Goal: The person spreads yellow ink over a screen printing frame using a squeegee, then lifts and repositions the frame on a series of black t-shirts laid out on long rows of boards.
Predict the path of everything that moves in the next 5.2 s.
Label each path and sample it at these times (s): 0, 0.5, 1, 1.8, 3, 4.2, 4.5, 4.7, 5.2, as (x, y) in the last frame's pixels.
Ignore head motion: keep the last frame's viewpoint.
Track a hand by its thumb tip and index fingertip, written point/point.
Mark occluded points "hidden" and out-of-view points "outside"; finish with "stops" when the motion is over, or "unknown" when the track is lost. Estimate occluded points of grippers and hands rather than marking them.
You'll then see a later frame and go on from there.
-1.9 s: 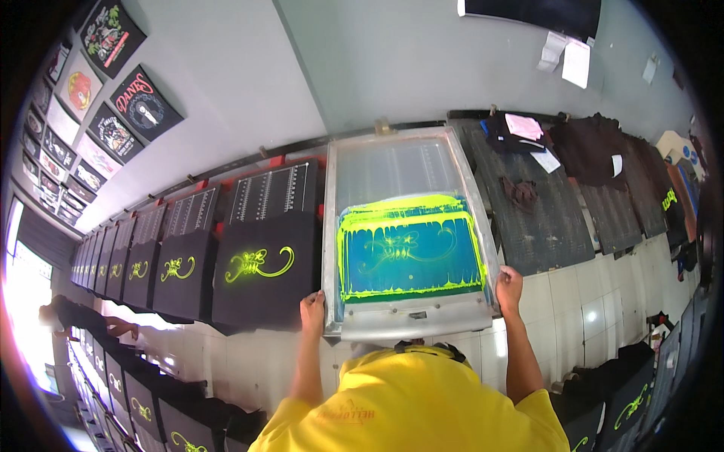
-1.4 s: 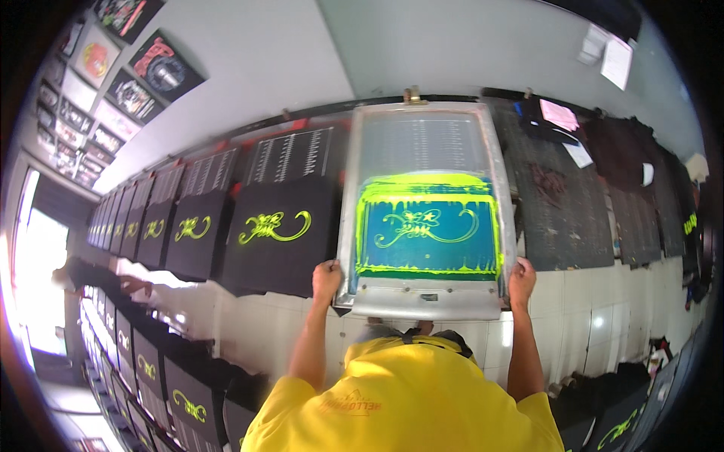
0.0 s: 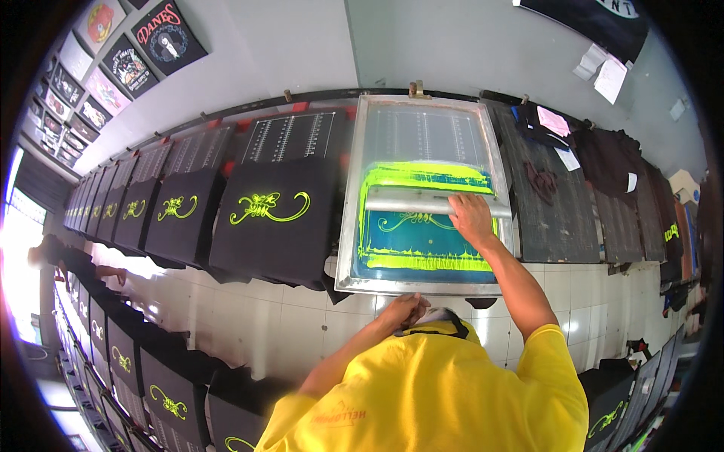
long metal-handled squeegee: (436, 202) (437, 189) (437, 237) (436, 256) (433, 275) (434, 272) (433, 230) (432, 194) (439, 208)
left hand: (418, 293)/(425, 306) (418, 296)/(422, 308) (418, 295)/(420, 307) (417, 298)/(417, 306) (366, 281)/(374, 266) (366, 277)/(376, 258) (369, 231)/(379, 218) (371, 197)/(377, 189) (368, 210)/(375, 202)
right hand: (452, 216)/(453, 202) (450, 198)/(455, 188) (456, 246)/(459, 234) (455, 271)/(456, 259) (491, 284)/(490, 272) (493, 276)/(490, 264) (492, 237)/(490, 230) (491, 204)/(489, 197) (502, 218)/(501, 212)

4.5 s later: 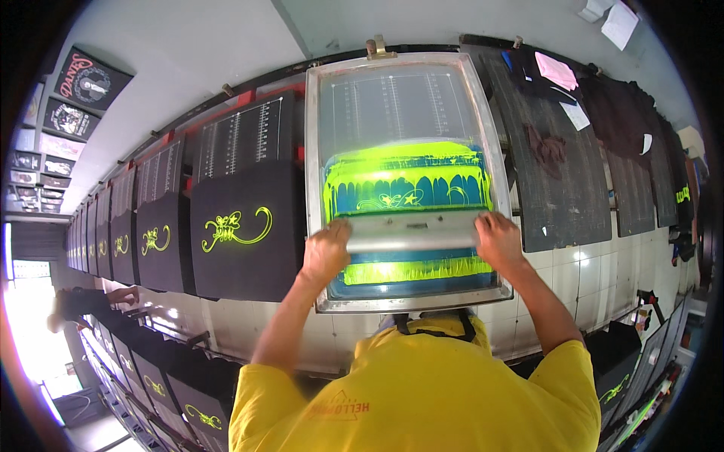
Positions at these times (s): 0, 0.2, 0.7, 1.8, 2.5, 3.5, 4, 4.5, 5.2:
aluminium screen printing frame with blue stencil: (405, 176) (405, 176) (405, 176) (404, 172) (405, 170) (353, 176) (271, 200) (246, 283) (314, 439)
long metal-handled squeegee: (413, 233) (407, 188) (415, 213) (419, 290) (420, 285) (423, 327) (422, 319) (458, 314) (593, 360)
left hand: (341, 243)/(348, 228) (337, 201)/(343, 191) (333, 226)/(339, 215) (318, 274)/(310, 260) (310, 260)/(309, 256) (276, 363)/(280, 357) (295, 433)/(302, 424) outside outside
right hand: (484, 232)/(482, 224) (481, 190)/(478, 183) (495, 214)/(494, 207) (512, 249)/(516, 238) (515, 234)/(515, 228) (524, 218)/(517, 202) (467, 122)/(459, 118) (386, 65)/(374, 69) (399, 47)/(353, 61)

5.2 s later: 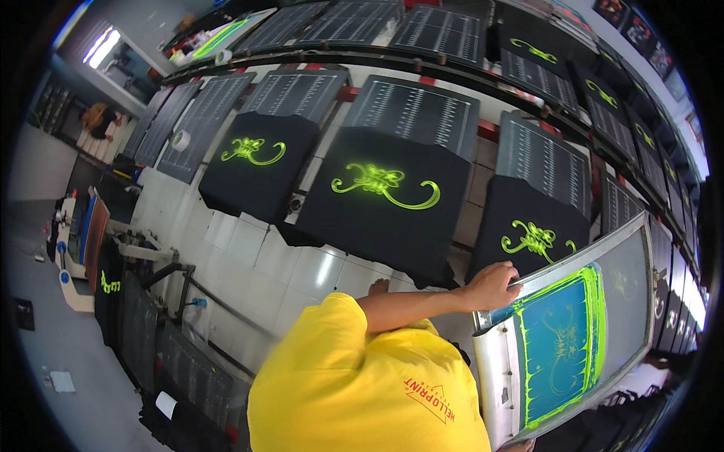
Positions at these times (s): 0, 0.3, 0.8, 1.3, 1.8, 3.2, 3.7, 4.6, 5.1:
aluminium screen printing frame with blue stencil: (575, 334) (558, 306) (540, 293) (585, 297) (602, 323) (545, 242) stops
long metal-handled squeegee: (498, 382) (479, 371) (464, 372) (523, 382) (543, 390) (509, 328) (505, 323) stops
left hand: (519, 287)/(513, 280) (473, 254)/(468, 247) (449, 251)/(446, 242) (508, 273)/(500, 265) (551, 314)/(547, 302) (442, 271)/(435, 273) (434, 263)/(429, 261) stops
right hand: (518, 435)/(524, 431) (519, 440)/(525, 436) (529, 441)/(533, 437) (586, 414)/(587, 408) (584, 421)/(585, 415) (577, 317)/(577, 310) stops

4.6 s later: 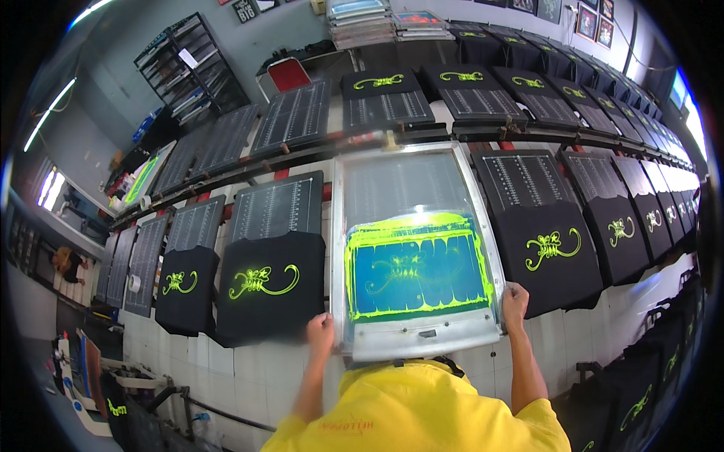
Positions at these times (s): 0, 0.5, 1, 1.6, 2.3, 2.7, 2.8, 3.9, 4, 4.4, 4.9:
long metal-handled squeegee: (427, 338) (425, 339) (426, 335) (426, 334) (425, 338) (424, 336) (423, 336) (418, 246) (417, 235) (419, 254) (428, 319)
left hand: (330, 316)/(329, 316) (331, 316)/(328, 319) (330, 327)/(326, 321) (332, 318)/(330, 316) (330, 318)/(328, 317) (381, 362)/(384, 367) (401, 364)/(405, 369) (414, 346)/(418, 360) stops
right hand: (507, 289)/(505, 284) (505, 290)/(504, 286) (505, 296)/(509, 283) (506, 286)/(504, 281) (505, 287)/(503, 282) (457, 346)/(452, 326) (454, 351)/(444, 330) (439, 249)/(435, 241) (439, 243)/(436, 232) (446, 258)/(440, 249) (452, 331)/(450, 318)

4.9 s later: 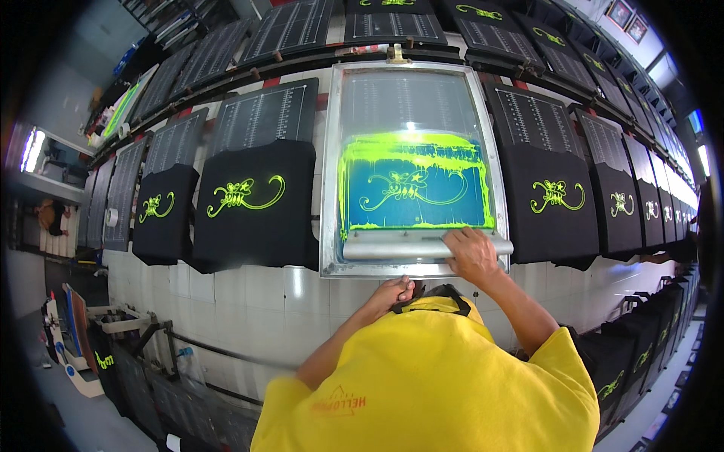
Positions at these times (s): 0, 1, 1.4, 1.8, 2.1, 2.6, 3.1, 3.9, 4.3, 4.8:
aluminium screen printing frame with blue stencil: (412, 167) (413, 165) (413, 165) (413, 165) (413, 165) (413, 165) (413, 165) (412, 165) (414, 166) (359, 166)
long metal-handled squeegee: (427, 245) (422, 247) (421, 247) (420, 258) (417, 207) (415, 159) (419, 260) (420, 263) (421, 269) (364, 279)
left hand: (408, 274)/(410, 291) (377, 267)/(374, 248) (355, 259)/(362, 239) (351, 263)/(361, 244) (350, 213)/(359, 197) (346, 168)/(355, 159) (350, 268)/(359, 250) (321, 237)/(319, 233) (318, 234)/(316, 238) (254, 245)/(256, 245)
right hand: (451, 261)/(451, 247) (450, 251)/(448, 245) (482, 257)/(479, 241) (481, 264)/(478, 247) (477, 214)/(475, 204) (482, 170)/(478, 161) (474, 271)/(475, 253) (508, 228)/(509, 220) (509, 226)/(508, 222) (472, 230)/(469, 220)

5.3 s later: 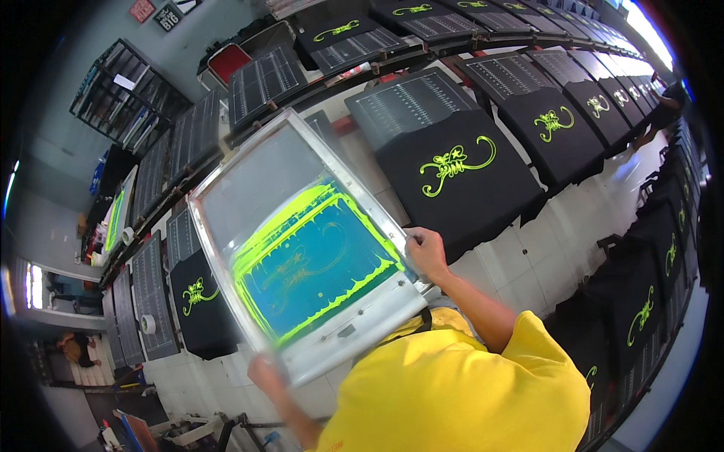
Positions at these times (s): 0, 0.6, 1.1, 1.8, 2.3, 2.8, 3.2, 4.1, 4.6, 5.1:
aluminium screen printing frame with blue stencil: (303, 242) (311, 231) (322, 215) (315, 211) stops
long metal-handled squeegee: (352, 332) (347, 323) (362, 302) (352, 292) (352, 294) (337, 297) (333, 279) (324, 251) (301, 201) (340, 287)
left hand: (266, 353)/(267, 354) (257, 325)/(259, 323) (267, 304)/(272, 305) (264, 298)/(266, 298) (262, 297)/(264, 303) (278, 320)/(271, 306) (284, 310)/(285, 293) (276, 281)/(276, 265) (253, 236)/(256, 227) (285, 318)/(283, 299)
right hand: (412, 238)/(406, 230) (420, 245)/(418, 236) (433, 230)/(429, 222) (421, 220)/(417, 212) (420, 220)/(417, 214) (403, 269)/(394, 246) (397, 262)/(386, 248) (387, 231)/(375, 223) (360, 178)/(356, 174) (393, 272)/(387, 264)

